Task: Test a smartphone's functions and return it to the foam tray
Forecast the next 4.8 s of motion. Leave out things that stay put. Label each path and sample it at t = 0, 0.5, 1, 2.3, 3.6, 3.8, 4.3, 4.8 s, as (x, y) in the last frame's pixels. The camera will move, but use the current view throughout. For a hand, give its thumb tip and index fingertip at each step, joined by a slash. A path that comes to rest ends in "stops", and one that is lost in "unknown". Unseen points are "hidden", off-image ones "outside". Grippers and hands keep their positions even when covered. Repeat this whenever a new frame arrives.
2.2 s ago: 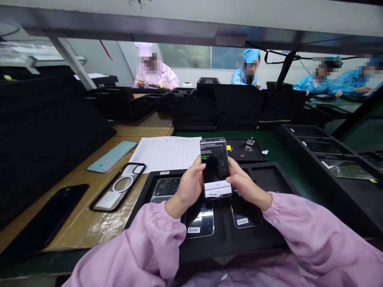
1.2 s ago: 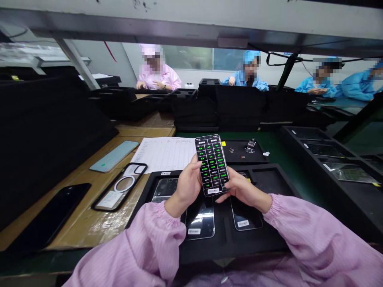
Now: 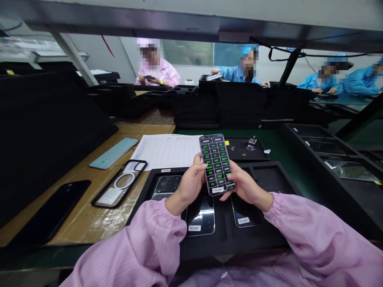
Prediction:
left hand: (208, 163)/(211, 153) (213, 166)/(220, 155) (212, 161)/(219, 150) (213, 167)/(220, 151) (215, 165)/(223, 149) (215, 165)/(223, 149) (211, 165)/(219, 148) (210, 163)/(216, 147)
right hand: (225, 177)/(217, 162) (222, 179)/(219, 161) (223, 171)/(217, 161) (222, 173)/(220, 162) (226, 166)/(224, 159) (226, 168)/(224, 158) (289, 245)/(289, 211) (251, 167)/(266, 134)

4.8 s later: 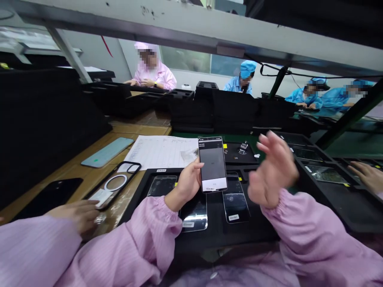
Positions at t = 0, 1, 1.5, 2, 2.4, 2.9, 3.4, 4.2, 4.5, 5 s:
smartphone with barcode label and yellow tab: (212, 164) (212, 162) (210, 161) (213, 164) (222, 172) (223, 174) (212, 163) (208, 160) (208, 161) (209, 163)
left hand: (206, 164)/(211, 150) (204, 163)/(211, 152) (203, 160)/(211, 148) (206, 163)/(214, 148) (215, 171)/(223, 157) (216, 173)/(225, 160) (205, 161)/(212, 147) (200, 157)/(209, 148) (201, 158)/(209, 147) (203, 162)/(209, 148)
right hand: (241, 167)/(254, 139) (221, 166)/(217, 163) (213, 183)/(214, 158) (223, 166)/(228, 146) (228, 159)/(238, 141) (235, 153)/(241, 141) (217, 176)/(226, 147) (217, 181)/(215, 156) (217, 179)/(218, 153) (216, 176)/(219, 153)

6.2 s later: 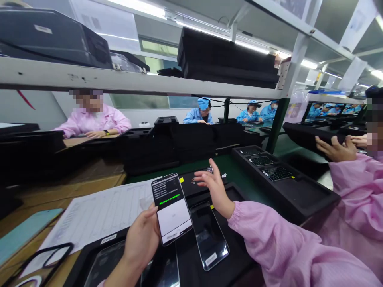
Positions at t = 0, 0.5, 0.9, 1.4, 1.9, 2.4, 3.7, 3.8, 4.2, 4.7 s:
smartphone with barcode label and yellow tab: (171, 207) (173, 204) (174, 205) (175, 205) (173, 204) (174, 205) (176, 205) (176, 205) (177, 205) (179, 208)
left hand: (163, 203)/(169, 188) (163, 205)/(172, 190) (163, 205)/(173, 191) (164, 205)/(175, 191) (162, 204)/(173, 193) (164, 204)/(174, 194) (166, 204)/(176, 191) (166, 204)/(176, 191) (166, 204)/(177, 191) (167, 207)/(176, 195)
right hand: (204, 173)/(209, 161) (179, 217)/(180, 196) (182, 218)/(180, 194) (188, 202)/(182, 200) (184, 226)/(179, 197) (181, 219)/(177, 202) (182, 208)/(177, 206) (181, 213)/(177, 206) (182, 207)/(178, 206) (186, 203)/(182, 204)

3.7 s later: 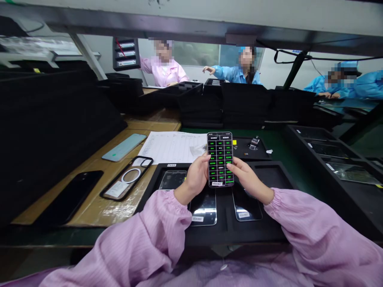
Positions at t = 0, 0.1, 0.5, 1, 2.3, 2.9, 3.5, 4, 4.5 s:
smartphone with barcode label and yellow tab: (220, 159) (220, 159) (221, 160) (222, 163) (228, 166) stops
left hand: (214, 155)/(221, 148) (213, 155)/(221, 148) (213, 155)/(222, 148) (213, 158)/(221, 151) (208, 148)/(225, 166) (212, 146)/(226, 162) stops
right hand: (226, 164)/(220, 160) (224, 167)/(220, 160) (226, 163)/(220, 161) (229, 161)/(223, 160) (235, 157)/(217, 158) stops

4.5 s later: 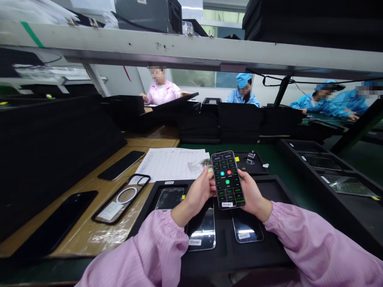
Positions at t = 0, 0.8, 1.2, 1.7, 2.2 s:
smartphone with barcode label and yellow tab: (227, 179) (223, 183) (221, 177) (219, 175) (226, 180)
left hand: (210, 164)/(225, 177) (212, 168)/(219, 175) (214, 170)/(217, 170) (212, 169)/(217, 167) (218, 172)/(223, 172)
right hand: (234, 172)/(219, 172) (231, 172)/(216, 172) (228, 177)/(218, 173) (229, 172)/(218, 172) (236, 162)/(221, 163)

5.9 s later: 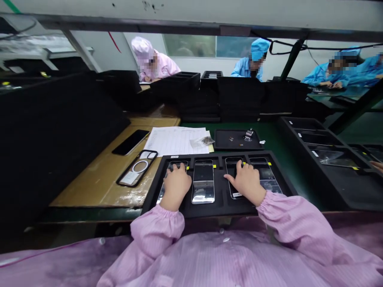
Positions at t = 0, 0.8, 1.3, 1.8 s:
left hand: (184, 175)/(181, 164) (211, 172)/(209, 161) (213, 172)/(207, 161) (214, 173)/(211, 165)
right hand: (226, 175)/(241, 161) (244, 149)/(251, 147) (251, 132)/(248, 130) (256, 131)/(249, 129)

